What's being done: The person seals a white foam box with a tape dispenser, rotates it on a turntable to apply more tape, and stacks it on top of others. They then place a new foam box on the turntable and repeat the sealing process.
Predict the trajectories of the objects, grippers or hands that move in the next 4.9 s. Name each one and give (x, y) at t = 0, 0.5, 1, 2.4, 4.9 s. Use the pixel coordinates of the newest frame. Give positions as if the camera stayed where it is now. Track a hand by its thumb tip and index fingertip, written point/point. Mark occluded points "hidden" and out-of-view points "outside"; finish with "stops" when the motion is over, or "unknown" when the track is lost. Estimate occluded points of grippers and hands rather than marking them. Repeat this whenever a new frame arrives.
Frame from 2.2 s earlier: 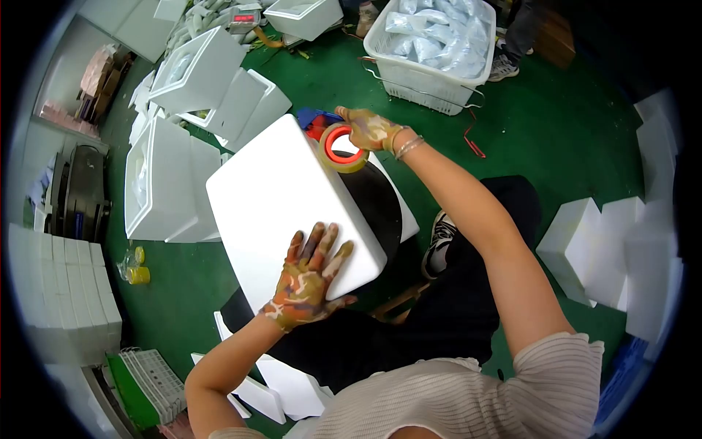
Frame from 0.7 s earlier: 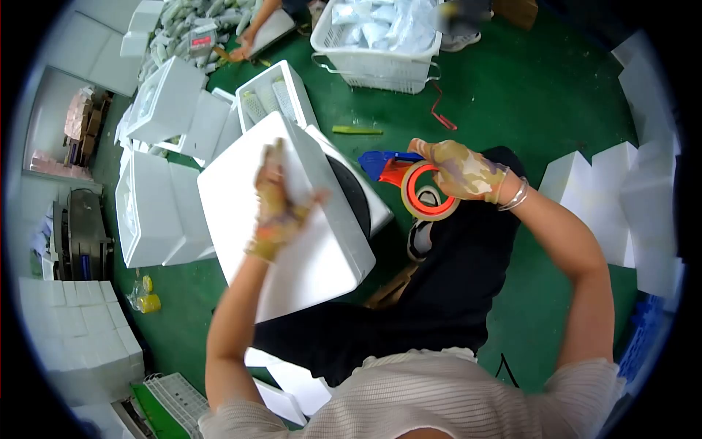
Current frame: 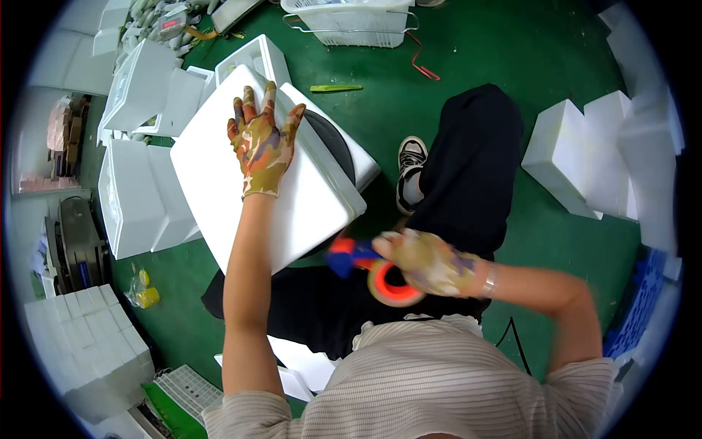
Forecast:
orange and blue tape dispenser: (376, 271) (282, 104) (287, 96) (353, 91) (221, 73)
closed white foam box: (267, 176) (242, 183) (254, 171) (213, 161) (196, 166)
black round turntable: (331, 151) hidden hidden (288, 186) (280, 247)
left hand: (298, 108)/(268, 87) (206, 267)/(184, 253) (265, 268)/(257, 257) (126, 133)/(126, 136) (172, 263)/(168, 234)
right hand: (396, 270)/(387, 253) (323, 93)/(285, 64) (309, 90)/(282, 75) (367, 64)/(348, 63) (249, 58)/(216, 42)

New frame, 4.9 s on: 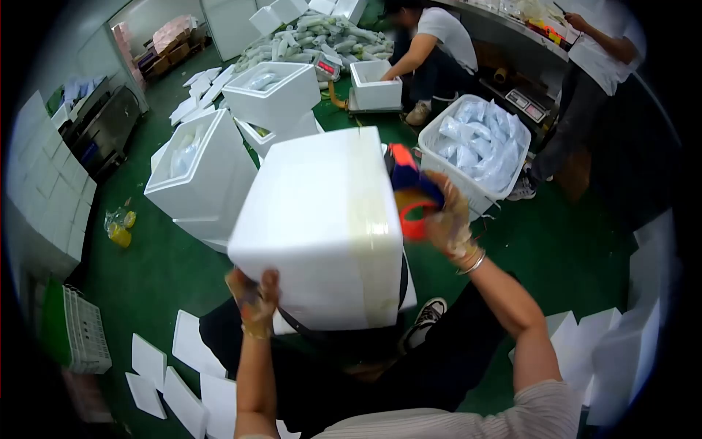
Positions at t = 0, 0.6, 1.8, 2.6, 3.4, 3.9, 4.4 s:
orange and blue tape dispenser: (411, 193) (374, 193) (444, 249) (497, 305) (414, 343) (427, 241) (613, 403)
closed white foam box: (324, 225) (336, 229) (311, 283) (379, 265) (367, 265) (345, 258) (622, 311)
black round turntable: (351, 329) (391, 250) (370, 262) (341, 328) (324, 328) (333, 306) (341, 287)
left hand: (245, 274)/(253, 248) (332, 221)/(317, 190) (255, 183)/(247, 181) (435, 214)/(431, 209) (420, 190)/(421, 180) (275, 309)/(264, 291) (571, 208)/(576, 197)
right hand: (433, 200)/(428, 173) (385, 191)/(385, 179) (455, 239)/(444, 231) (513, 300)/(497, 289) (437, 334)/(424, 318) (413, 264)/(414, 254) (610, 397)/(618, 385)

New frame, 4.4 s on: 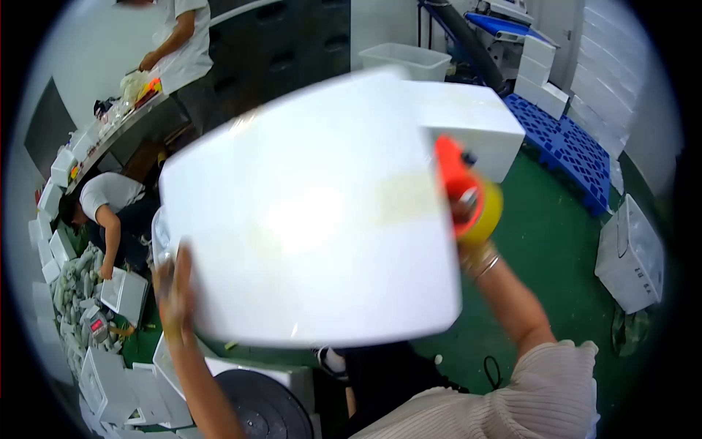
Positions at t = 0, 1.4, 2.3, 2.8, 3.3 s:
orange and blue tape dispenser: (465, 194) (190, 335) (183, 399) (214, 378) (210, 391)
white foam box with netted produce: (175, 360) (189, 366) (185, 422) (242, 437) (242, 437)
left hand: (181, 272)/(182, 252) (189, 395)/(186, 399) outside outside outside
right hand: (451, 204)/(441, 187) (190, 337)/(197, 338) (182, 406)/(177, 392) (220, 382)/(226, 377) (215, 394)/(217, 384)

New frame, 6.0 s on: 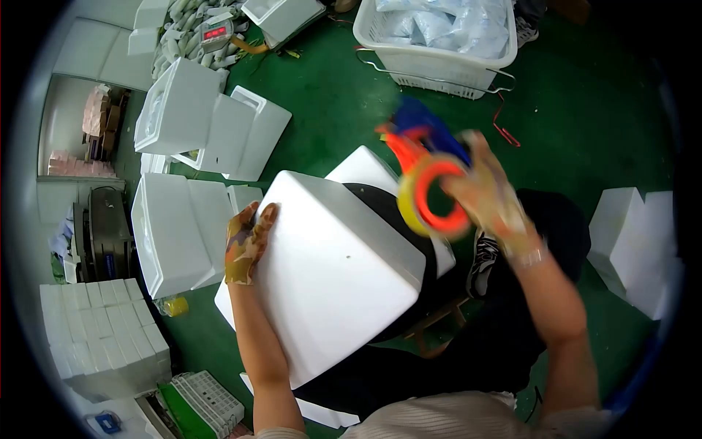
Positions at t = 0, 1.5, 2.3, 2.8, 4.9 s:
orange and blue tape dispenser: (426, 170) (395, 219) (519, 284) (531, 264) (367, 206)
white foam box with netted produce: (335, 274) (329, 297) (355, 315) (356, 285) (338, 244)
white foam lid: (316, 274) (312, 283) (332, 297) (339, 273) (336, 236)
black round turntable: (400, 230) (412, 307) (397, 259) (417, 328) hidden
left hand: (271, 205)/(255, 206) (328, 324)/(303, 288) (444, 337)/(416, 297) (413, 173)/(391, 157) (362, 334)/(350, 324)
right hand: (440, 189)/(444, 151) (425, 218)/(407, 183) (547, 270)/(517, 253) (554, 251)/(535, 236) (386, 198)/(351, 186)

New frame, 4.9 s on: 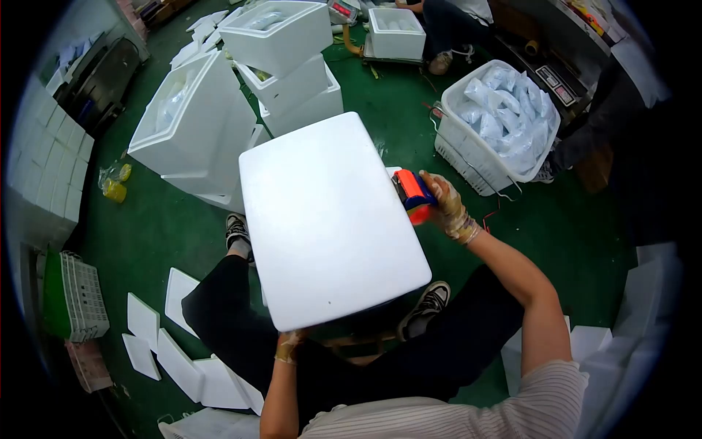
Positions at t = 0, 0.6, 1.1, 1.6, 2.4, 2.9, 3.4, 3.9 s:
orange and blue tape dispenser: (414, 195) (414, 233) (410, 236) (442, 192) (430, 187) (453, 244) (468, 248) (472, 362)
white foam box with netted produce: (331, 225) (315, 246) (319, 230) (307, 223) (332, 201) (301, 245) (393, 323) (359, 278)
white foam lid: (331, 219) (312, 239) (317, 224) (306, 130) (288, 123) (224, 206) hidden hidden
black round turntable: hidden (328, 324) (328, 324) (328, 324) (399, 273) (401, 272) (460, 309) (428, 334)
left hand: (311, 309)/(305, 295) (294, 318)/(297, 297) (219, 315)/(203, 295) (219, 237)/(212, 234) (420, 212)/(448, 188) (282, 116)/(275, 106) (507, 325)/(555, 252) (483, 227)/(474, 197)
right hand: (423, 201)/(421, 173) (422, 238)/(432, 209) (417, 242)/(426, 216) (453, 189)/(448, 163) (428, 169)/(419, 154) (461, 223)/(454, 227) (485, 238)/(477, 230) (496, 356)/(489, 349)

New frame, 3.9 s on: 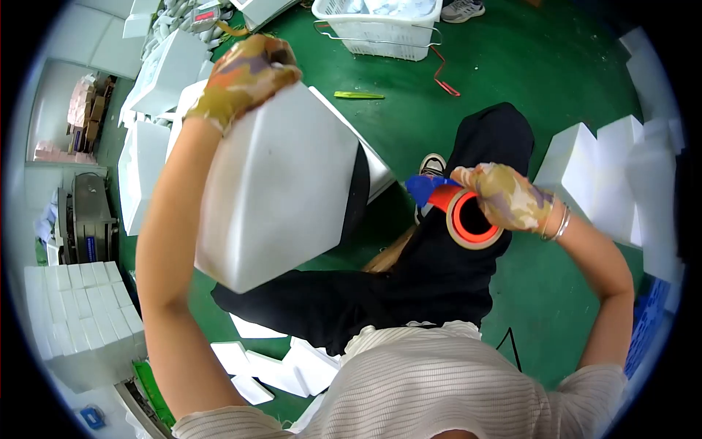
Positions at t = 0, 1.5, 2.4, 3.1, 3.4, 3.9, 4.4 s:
orange and blue tape dispenser: (458, 209) (305, 84) (297, 65) (292, 89) (396, 108) (396, 101) (387, 88)
white foam box with netted produce: (274, 187) (241, 154) (240, 151) (219, 146) (239, 156) (270, 213) (284, 167)
white foam lid: hidden (295, 117) (290, 121) (241, 179) (226, 200) (206, 231) (374, 161)
black round turntable: (355, 198) (294, 244) hidden (298, 152) (312, 151) (321, 152) hidden
left hand: (293, 72)/(281, 60) (255, 271)/(232, 235) (161, 134)/(178, 154) (291, 141)/(297, 109) (271, 95)/(270, 78) (185, 144)/(183, 144) (369, 85)/(348, 41)
right hand: (483, 189)/(468, 184) (333, 87)/(300, 46) (298, 67)/(296, 51) (294, 74)/(283, 78) (411, 92)/(381, 94) (408, 85)/(390, 85) (386, 65)/(368, 63)

